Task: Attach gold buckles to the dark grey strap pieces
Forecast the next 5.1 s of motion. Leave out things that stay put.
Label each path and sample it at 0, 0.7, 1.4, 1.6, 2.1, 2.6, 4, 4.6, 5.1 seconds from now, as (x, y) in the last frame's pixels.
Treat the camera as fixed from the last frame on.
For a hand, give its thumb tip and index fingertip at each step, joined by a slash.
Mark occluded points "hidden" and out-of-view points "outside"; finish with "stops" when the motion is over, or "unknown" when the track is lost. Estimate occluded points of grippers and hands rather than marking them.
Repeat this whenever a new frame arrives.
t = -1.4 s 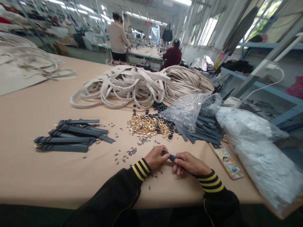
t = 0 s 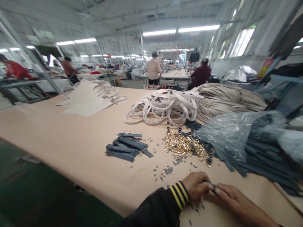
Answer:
dark grey strap with gold buckle: (215, 188) (216, 195) (203, 180) (174, 158) (154, 140) (139, 127) stops
dark grey strap piece: hidden hidden hidden hidden (238, 167) hidden (221, 194) (218, 190) (215, 182)
left hand: (212, 187)/(211, 186) (212, 183)/(212, 187) (205, 177)/(203, 177) (168, 150)/(166, 148) (123, 129)/(123, 128) (185, 152)/(185, 154) (201, 166)/(201, 171) (197, 160)/(195, 163) (196, 159)/(194, 163)
right hand: (215, 189)/(214, 198) (216, 186)/(217, 199) (206, 177)/(208, 191) (223, 163)/(225, 165) (239, 166)/(239, 165) unknown

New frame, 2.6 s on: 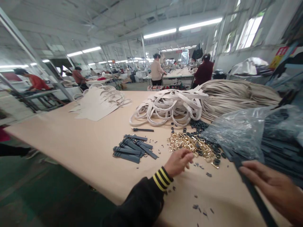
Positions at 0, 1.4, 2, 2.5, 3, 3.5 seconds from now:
dark grey strap piece: hidden (231, 197) (227, 193) (225, 184) (226, 179) (230, 185)
left hand: (190, 152)/(191, 155) (209, 167)/(209, 172) (204, 161)/(202, 164) (203, 160)/(201, 164) (201, 160)/(199, 159) (204, 162)/(201, 163)

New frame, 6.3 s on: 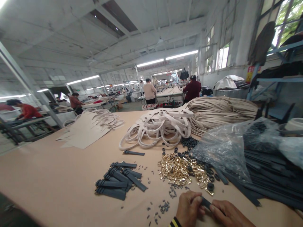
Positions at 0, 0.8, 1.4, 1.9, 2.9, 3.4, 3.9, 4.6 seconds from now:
dark grey strap piece: (215, 209) (213, 209) (215, 203) (219, 201) (223, 202) (224, 203) (219, 209) (217, 207)
gold buckle: hidden hidden hidden (193, 185) (206, 194) (210, 202) (199, 188) (201, 192)
left hand: (201, 196)/(203, 197) (208, 199)/(206, 207) (193, 179)/(195, 184) (191, 183)/(192, 183) (206, 192)/(204, 189) (210, 197)/(210, 203) (199, 185)/(199, 187) (203, 189)/(202, 190)

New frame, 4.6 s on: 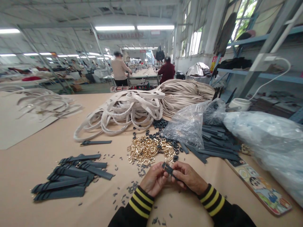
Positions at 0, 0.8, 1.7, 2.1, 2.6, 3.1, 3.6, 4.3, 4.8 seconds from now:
dark grey strap piece: (178, 176) (176, 173) (177, 175) (178, 179) (177, 184) (172, 191) (175, 188) (183, 186) (175, 179)
gold buckle: (166, 168) (168, 168) (174, 172) (173, 174) (170, 177) (167, 182) (162, 179) (161, 184) (158, 180)
small dark keeper loop: hidden hidden hidden hidden hidden hidden (169, 184) (178, 185) (174, 178)
left hand: (167, 165)/(167, 166) (168, 165)/(169, 170) (170, 170)/(169, 171) (171, 169)/(169, 170) (166, 174)/(171, 175) (168, 186)/(167, 185) (166, 177)/(163, 180) (170, 183)/(168, 187) (166, 177)/(165, 182)
right hand: (173, 172)/(172, 173) (172, 170)/(174, 172) (173, 172)/(176, 171) (173, 175)/(176, 170) (170, 179)/(174, 175) (170, 191)/(173, 192) (169, 189)/(173, 193) (178, 165)/(178, 165) (179, 159)/(181, 160)

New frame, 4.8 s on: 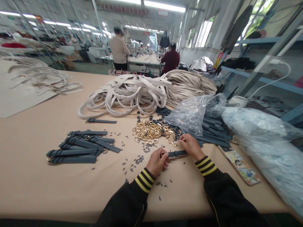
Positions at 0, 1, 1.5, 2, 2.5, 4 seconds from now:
dark grey strap piece: (177, 154) (178, 153) (174, 150) (177, 155) (182, 163) (179, 167)
small dark keeper loop: (176, 154) (173, 156) (174, 157) (175, 159) (177, 160) hidden
small dark keeper loop: (179, 139) (176, 153) (178, 156) (179, 159) (181, 162) hidden
left hand: (169, 153)/(167, 157) (171, 154)/(168, 158) (165, 151)/(163, 157) (172, 156)/(167, 160) (176, 158)/(173, 162) (177, 162)/(175, 168)
right hand: (180, 140)/(181, 142) (176, 155)/(176, 154) unknown

